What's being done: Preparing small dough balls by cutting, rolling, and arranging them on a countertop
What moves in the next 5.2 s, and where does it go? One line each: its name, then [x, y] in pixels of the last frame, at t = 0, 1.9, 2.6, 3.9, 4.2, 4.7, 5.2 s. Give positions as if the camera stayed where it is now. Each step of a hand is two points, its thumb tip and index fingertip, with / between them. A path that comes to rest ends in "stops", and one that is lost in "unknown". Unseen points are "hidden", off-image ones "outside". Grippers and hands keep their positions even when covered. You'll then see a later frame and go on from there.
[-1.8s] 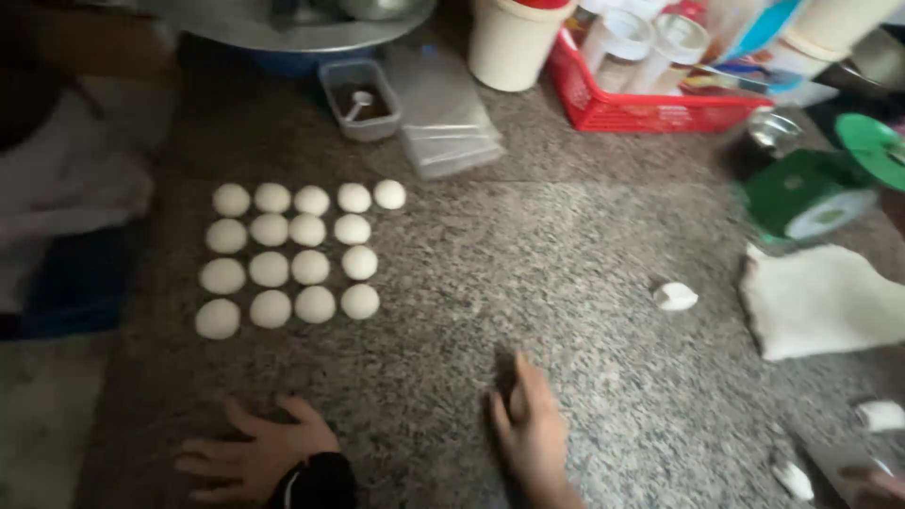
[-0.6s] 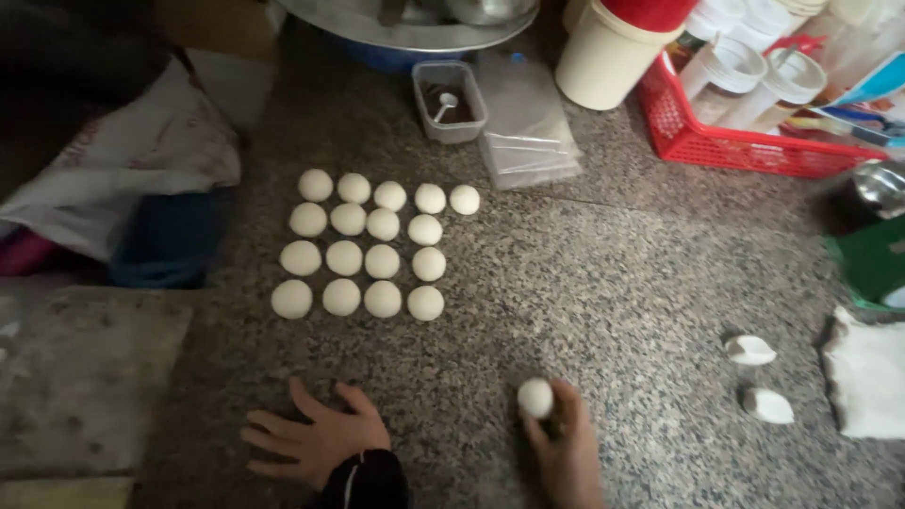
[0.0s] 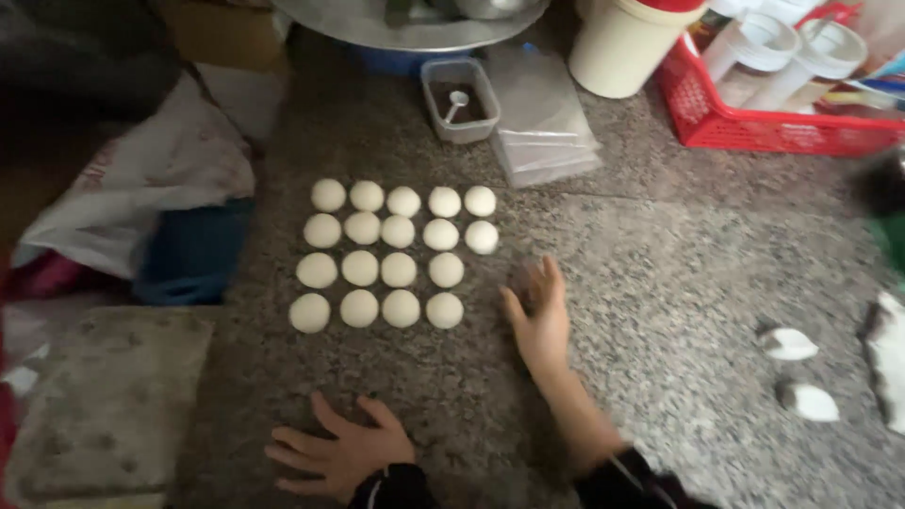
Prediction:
small white dough ball: [812, 402] [676, 498] hidden [531, 398] [490, 263] [475, 273] [475, 273]
small white dough ball: hidden hidden hidden [809, 400] [809, 400] [818, 402] [737, 484]
right hand: [510, 294]/[546, 261] [656, 491]/[659, 460] [600, 398]/[608, 371] [523, 423]/[558, 384] [485, 292]/[513, 257] [751, 413]/[789, 385] [741, 490]/[746, 462]

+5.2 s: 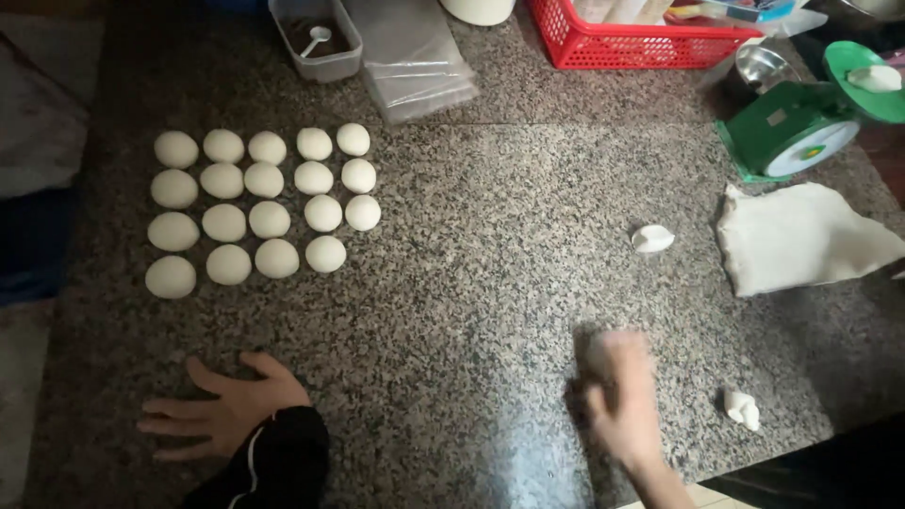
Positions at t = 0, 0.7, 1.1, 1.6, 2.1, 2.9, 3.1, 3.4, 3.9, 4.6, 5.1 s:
small white dough ball: [600, 353] [610, 345] [574, 364] [545, 336] [494, 333] [421, 300] [419, 310] [370, 238] [369, 251] stops
right hand: [615, 364]/[617, 340] [586, 335]/[598, 299] [550, 369]/[555, 335] [516, 349]/[516, 326] [475, 338]/[486, 309] [393, 304]/[436, 257] [408, 334]/[440, 287] [362, 267]/[387, 222] [597, 233]/[627, 214] [542, 280]/[558, 248] [546, 301]/[549, 273]

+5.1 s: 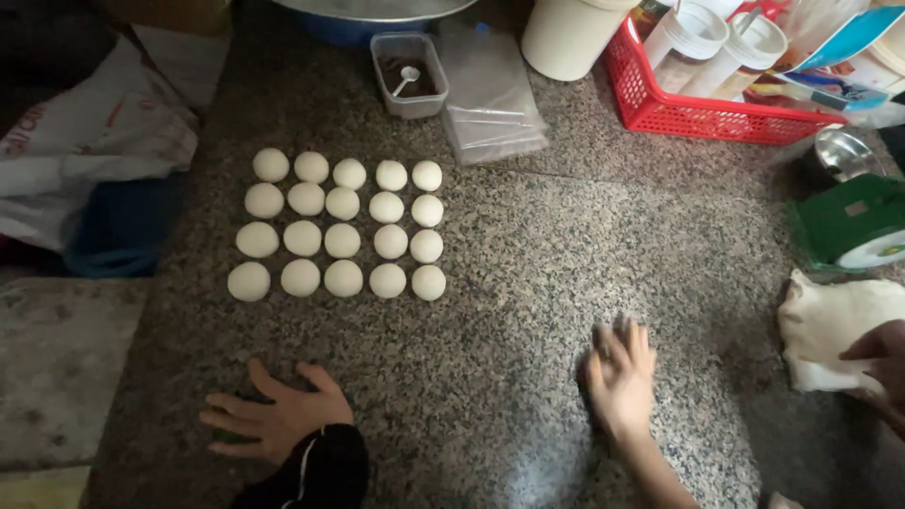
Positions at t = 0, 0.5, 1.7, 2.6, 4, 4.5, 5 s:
small white dough ball: hidden [605, 368] [521, 332] [509, 298] [471, 180] stops
right hand: [591, 361]/[598, 333] [586, 363]/[595, 335] [506, 328]/[525, 294] [498, 319]/[534, 287] [637, 434]/[657, 412] [645, 432]/[657, 406] [859, 455]/[869, 469]

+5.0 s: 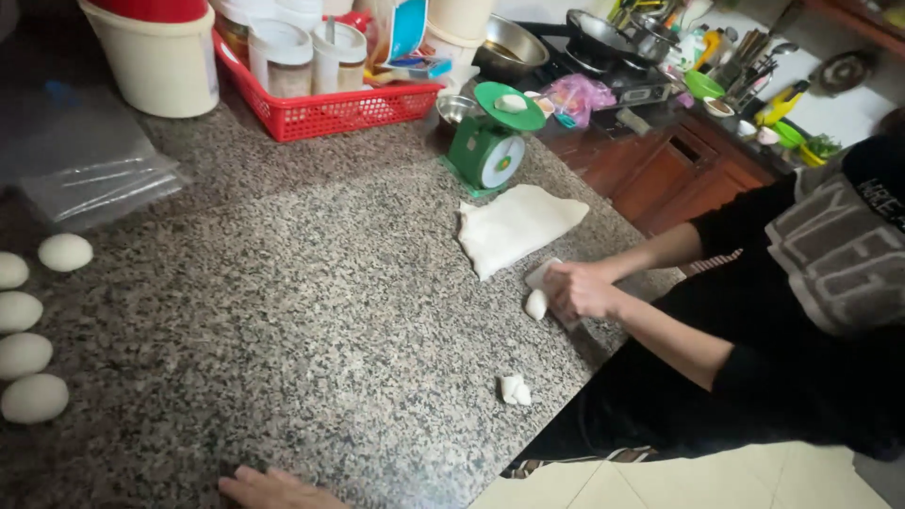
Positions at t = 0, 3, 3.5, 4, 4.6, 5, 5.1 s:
right hand: [544, 316]/[556, 322] [553, 384]/[536, 375] [342, 434]/[325, 414] outside outside outside outside

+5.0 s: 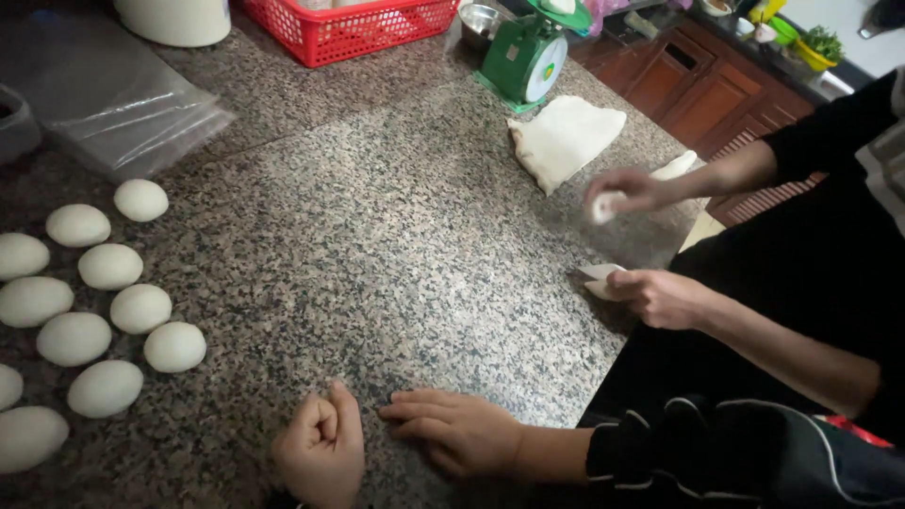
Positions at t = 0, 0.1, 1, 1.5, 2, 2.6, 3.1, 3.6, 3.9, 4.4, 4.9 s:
small white dough ball: hidden hidden hidden hidden hidden [447, 333] [432, 324] [398, 292] [384, 331] [139, 230] [154, 233]
left hand: [339, 386]/[329, 445] [339, 385]/[329, 443] [358, 375]/[348, 420] [367, 375]/[355, 423] [364, 367]/[355, 419] [363, 370]/[351, 417] [356, 369]/[346, 418] [352, 372]/[344, 417] [350, 366]/[348, 416] [354, 373]/[346, 407] [358, 368]/[350, 410]
right hand: [425, 443]/[395, 435] [426, 440]/[395, 434] [441, 222]/[449, 198] [408, 261]/[417, 224] [393, 289]/[382, 266] [444, 357]/[430, 340] [415, 343]/[419, 287] [387, 313]/[381, 267] [387, 358]/[393, 302] [150, 231]/[163, 199] [443, 360]/[434, 340]

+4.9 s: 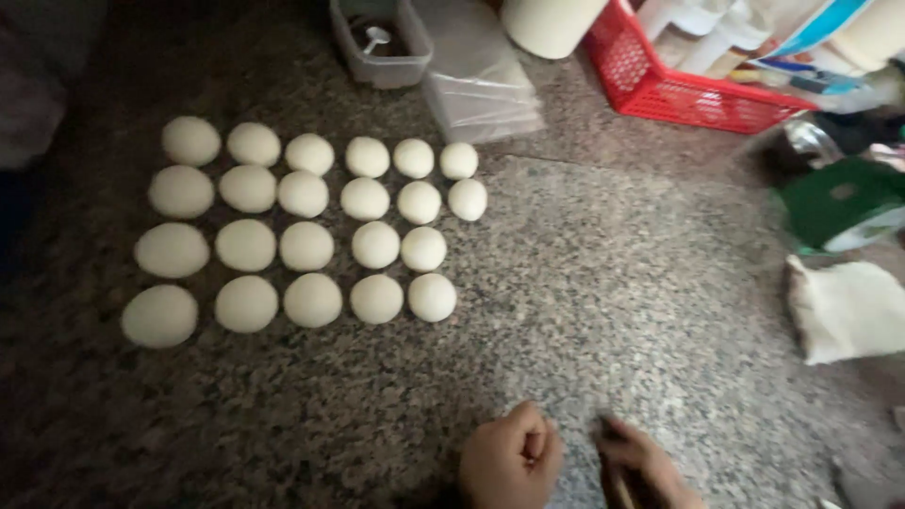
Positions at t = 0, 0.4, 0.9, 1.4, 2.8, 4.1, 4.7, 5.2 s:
small white dough ball: hidden [727, 352] [700, 419] [712, 403] [660, 371] [594, 350] [474, 245] [474, 245]
right hand: [607, 460]/[606, 433] [748, 450]/[783, 424] [686, 419]/[690, 385] [688, 401]/[692, 378] [633, 371]/[639, 344] [574, 366]/[624, 321] [540, 351]/[582, 294] [671, 386]/[674, 367]

